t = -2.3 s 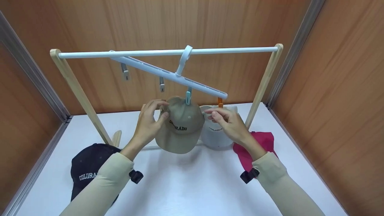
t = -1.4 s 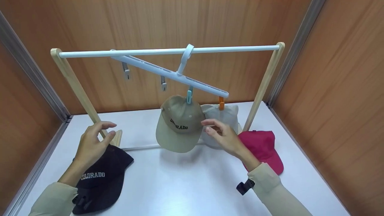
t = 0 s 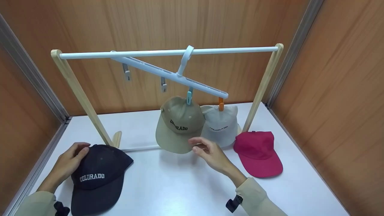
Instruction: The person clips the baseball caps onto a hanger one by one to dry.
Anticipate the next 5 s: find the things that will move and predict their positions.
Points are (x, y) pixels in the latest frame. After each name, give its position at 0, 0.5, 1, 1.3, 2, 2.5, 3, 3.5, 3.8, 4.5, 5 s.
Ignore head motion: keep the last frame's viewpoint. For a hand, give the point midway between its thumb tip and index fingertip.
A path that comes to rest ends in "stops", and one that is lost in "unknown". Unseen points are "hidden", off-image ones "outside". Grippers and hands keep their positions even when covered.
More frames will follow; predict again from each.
black Colorado baseball cap: (99, 177) (100, 177) (104, 178) (106, 178) (112, 176) (117, 170) (125, 164) (129, 159) (135, 156) (143, 150) (147, 151)
left hand: (86, 146) (88, 147) (92, 148) (93, 145) (100, 144) (106, 141) (113, 136) (118, 131) (124, 128) (135, 120) (137, 118)
right hand: (188, 146) (186, 149) (186, 150) (186, 150) (184, 148) (181, 145) (168, 140) (158, 133) (151, 127) (152, 120) (154, 118)

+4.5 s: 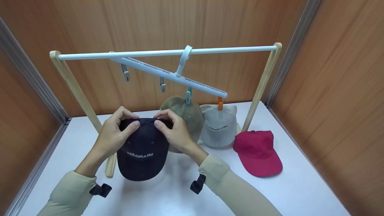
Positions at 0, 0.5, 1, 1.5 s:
black Colorado baseball cap: (143, 149) (148, 148) (153, 141) (155, 136)
left hand: (135, 121) (137, 119) (141, 114) (145, 107)
right hand: (152, 120) (154, 118) (158, 113) (161, 107)

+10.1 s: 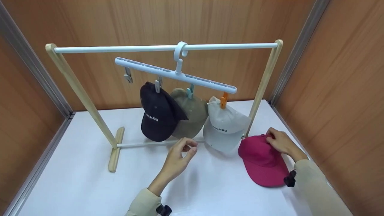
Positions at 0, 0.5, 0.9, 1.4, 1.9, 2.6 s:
red baseball cap: (263, 160) (256, 173) (241, 180) (213, 177) (185, 167) (159, 153)
left hand: (195, 147) (192, 147) (190, 147) (195, 149) (183, 143) (163, 129)
right hand: (264, 138) (263, 149) (249, 157) (225, 158) (199, 147) (174, 135)

